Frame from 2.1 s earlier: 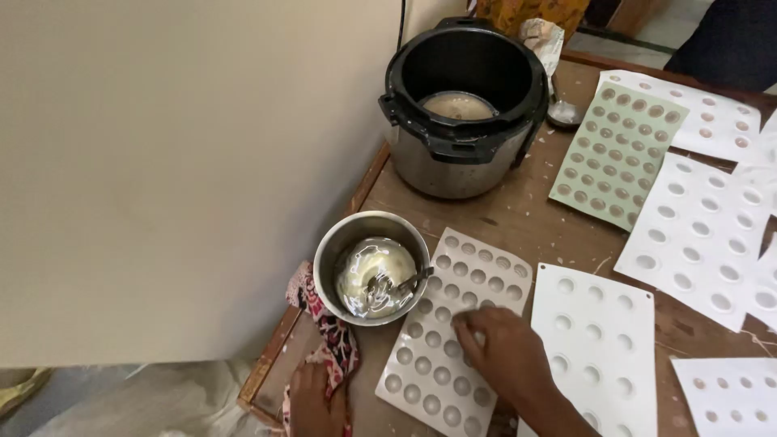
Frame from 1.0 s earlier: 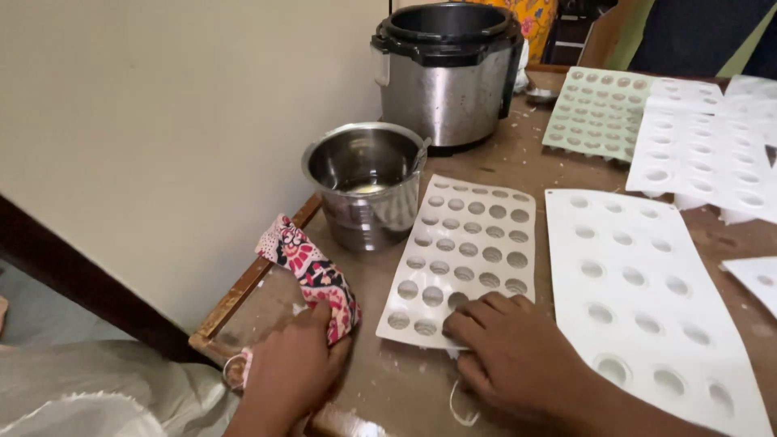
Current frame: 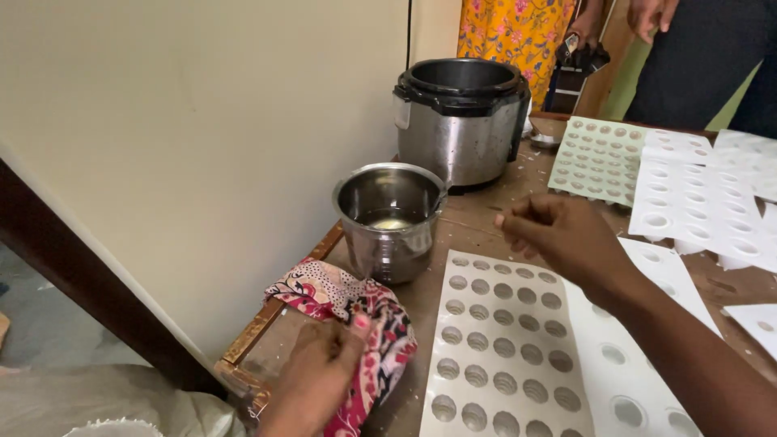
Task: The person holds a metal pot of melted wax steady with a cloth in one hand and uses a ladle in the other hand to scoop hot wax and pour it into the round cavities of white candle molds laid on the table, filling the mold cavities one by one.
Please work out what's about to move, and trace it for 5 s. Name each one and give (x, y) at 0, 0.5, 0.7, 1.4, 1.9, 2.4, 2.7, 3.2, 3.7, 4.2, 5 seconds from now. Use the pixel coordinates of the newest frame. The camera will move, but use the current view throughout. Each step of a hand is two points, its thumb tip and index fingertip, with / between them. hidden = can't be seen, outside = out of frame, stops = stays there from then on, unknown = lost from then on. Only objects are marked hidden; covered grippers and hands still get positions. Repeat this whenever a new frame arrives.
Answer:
pink patterned cloth: (362, 325) (342, 323) (341, 294) (351, 294) (351, 293) (344, 302) (340, 323) (327, 346) (327, 349) (341, 368) (348, 383)
small steel pot: (390, 221) (390, 221) (390, 221) (399, 236) (410, 226) (401, 243) (401, 286) (400, 339) (402, 336) (400, 349) (394, 354)
small metal ladle: (437, 204) (437, 204) (437, 204) (452, 211) (440, 216) (422, 241) (407, 302) (390, 391) (382, 400) outside outside
left hand: (361, 325)/(345, 344) (284, 232)/(288, 211) (341, 194)/(342, 182) (372, 193)/(358, 209) (382, 189)/(360, 204) (370, 204)/(361, 214) (364, 236)/(353, 227) (355, 283)/(352, 269) (353, 283)/(351, 274) (354, 300)/(346, 282) (345, 326)/(338, 323)
right hand: (501, 225)/(506, 237) (522, 205)/(519, 208) (521, 195)/(518, 197) (477, 163)/(480, 176) (468, 171)/(469, 173) (450, 187)/(452, 184) (448, 220)/(449, 217) (434, 285)/(445, 284) (484, 230)/(484, 222) (494, 215)/(495, 213) (519, 199)/(522, 200)

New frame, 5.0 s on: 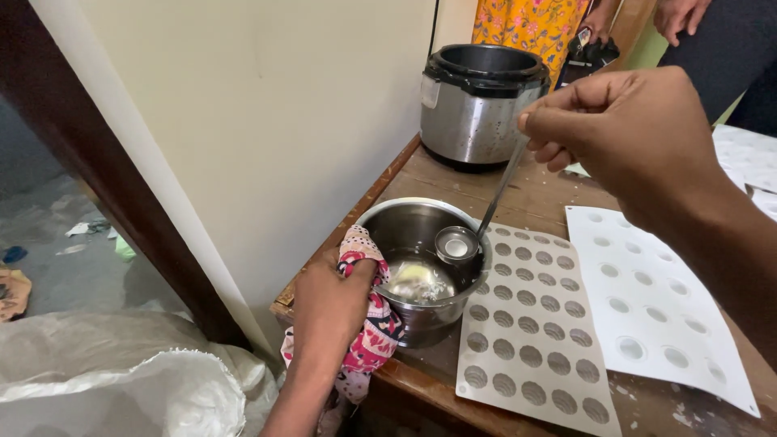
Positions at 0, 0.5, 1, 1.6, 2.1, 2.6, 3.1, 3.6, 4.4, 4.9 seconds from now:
pink patterned cloth: (368, 316) (369, 320) (368, 317) (363, 315) (350, 307) (323, 316) (325, 318) stops
small metal ladle: (490, 204) (509, 209) (526, 206) (575, 210) (585, 295) (561, 307) (558, 309) (560, 314) (555, 320) (555, 324)
left hand: (367, 260)/(356, 265) (366, 259)/(356, 267) (367, 255)/(352, 260) (365, 256)/(351, 254) (340, 262)/(326, 270) (269, 304)/(281, 289) (269, 307)/(280, 288) (268, 311)/(278, 291) stops
right hand: (531, 120)/(531, 126) (559, 124)/(563, 130) (584, 121)/(588, 127) (653, 111)/(652, 129) (657, 229)/(652, 232) (620, 254)/(622, 254) (615, 268)/(621, 264) (613, 277)/(618, 270) (601, 284)/(613, 275) (597, 287)/(606, 277)

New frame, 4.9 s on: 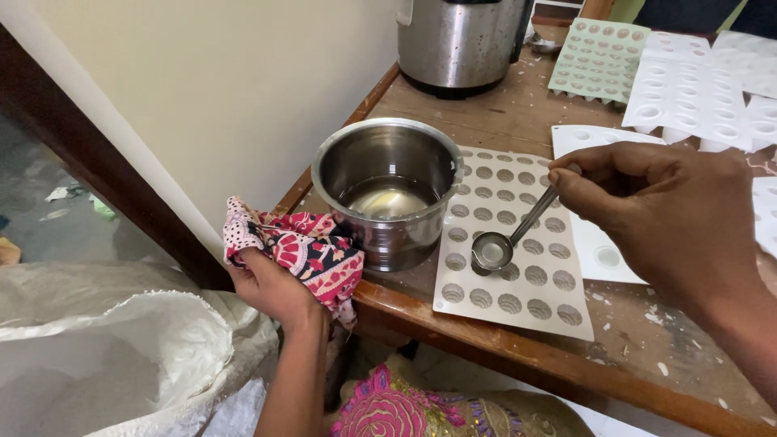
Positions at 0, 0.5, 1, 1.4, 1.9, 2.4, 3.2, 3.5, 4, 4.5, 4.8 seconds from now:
small metal ladle: (523, 225) (519, 225) (522, 226) (546, 222) (575, 232) (572, 236) (566, 245) (566, 245) (562, 248) stops
right hand: (564, 181)/(574, 171) (556, 185)/(566, 174) (563, 181)/(574, 168) (614, 161)/(619, 158) (632, 185)/(642, 176) (620, 197)/(627, 185) (602, 210)/(607, 194) (597, 213)/(603, 200) (587, 223)/(590, 212) (602, 210)/(607, 197) (591, 218)/(594, 205)

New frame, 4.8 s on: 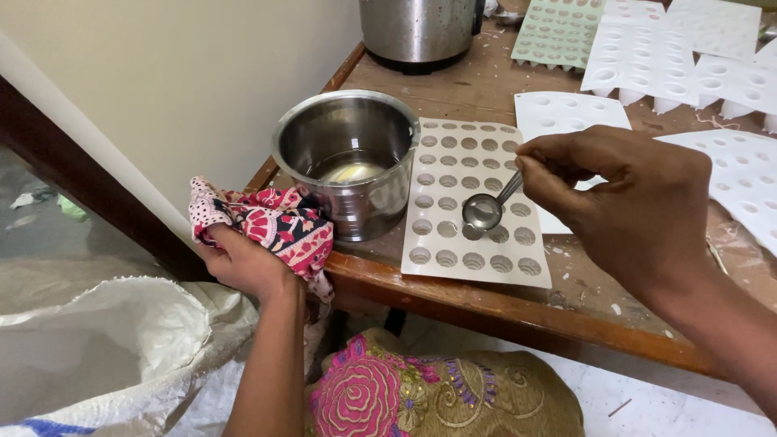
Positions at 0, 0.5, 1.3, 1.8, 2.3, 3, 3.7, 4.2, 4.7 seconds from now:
small metal ladle: (503, 195) (499, 197) (530, 185) (549, 198) (536, 205) (524, 218) (526, 239) (555, 169) (355, 135)
left hand: (209, 224)/(208, 206) (209, 223)/(213, 207) (210, 222)/(211, 205) (208, 223)/(211, 208) (209, 223)/(208, 206) (208, 224)/(208, 205) (206, 222)/(211, 205) (210, 223)/(214, 207) (221, 219)/(225, 209)
right hand: (525, 161)/(529, 150) (520, 176)/(521, 163) (589, 127)/(595, 123) (595, 165)/(607, 149) (563, 188)/(567, 176) (544, 236)/(552, 218) (543, 339)/(528, 304) (633, 152)/(640, 151) (364, 80)/(363, 77)

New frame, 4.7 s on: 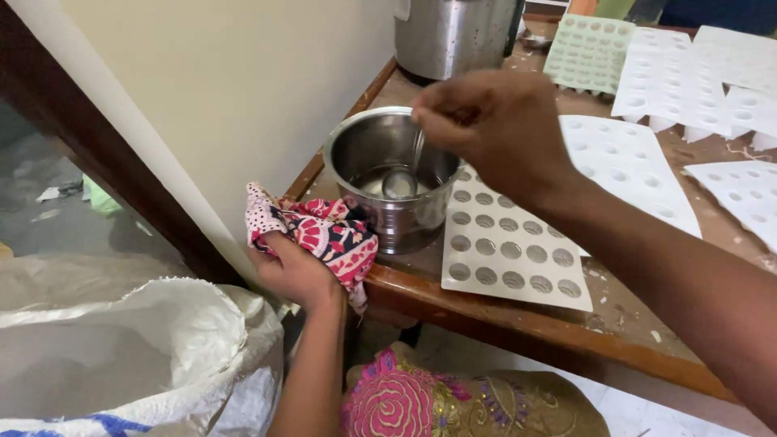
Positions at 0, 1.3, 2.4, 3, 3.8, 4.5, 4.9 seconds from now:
small metal ladle: (414, 158) (427, 122) (518, 103) (582, 135) (597, 217) (593, 224) (585, 226)
right hand: (428, 107)/(426, 104) (434, 42)/(444, 40) (589, 2)/(592, 10) (679, 24)/(680, 39) (650, 183)/(655, 169) (634, 201)/(632, 182) (615, 214)/(617, 194)

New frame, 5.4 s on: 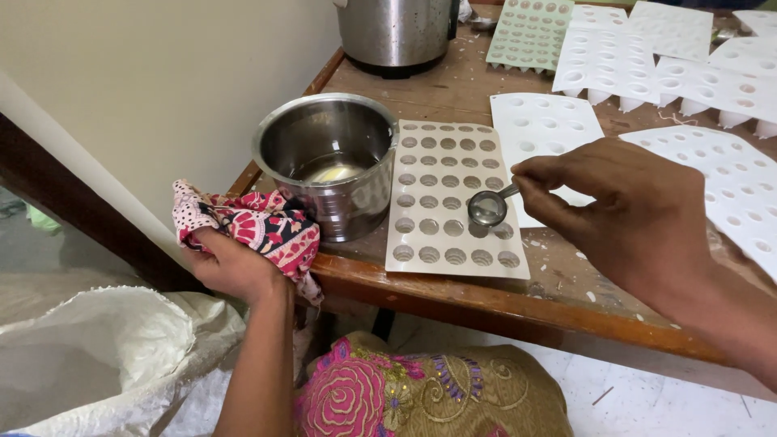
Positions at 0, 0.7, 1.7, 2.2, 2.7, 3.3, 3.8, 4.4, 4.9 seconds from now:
pink patterned cloth: (254, 231) (255, 229) (254, 230) (252, 231) (248, 232) (248, 230) (248, 229) (250, 229) (252, 215)
small metal ladle: (501, 197) (494, 202) (520, 187) (554, 182) (541, 198) (534, 202) (536, 221) (538, 243) (547, 99)
left hand: (194, 228)/(200, 215) (194, 227)/(201, 213) (194, 228)/(197, 215) (194, 230)/(194, 215) (190, 231)/(195, 213) (189, 230)/(191, 212) (189, 229)/(194, 211) (192, 228)/(193, 209) (196, 222)/(210, 202)
right hand: (526, 186)/(527, 169) (512, 204)/(517, 190) (564, 151)/(570, 137) (615, 142)/(623, 129) (584, 178)/(590, 162) (567, 221)/(573, 203) (551, 289)/(554, 269) (556, 342)/(547, 311) (655, 72)/(650, 82)

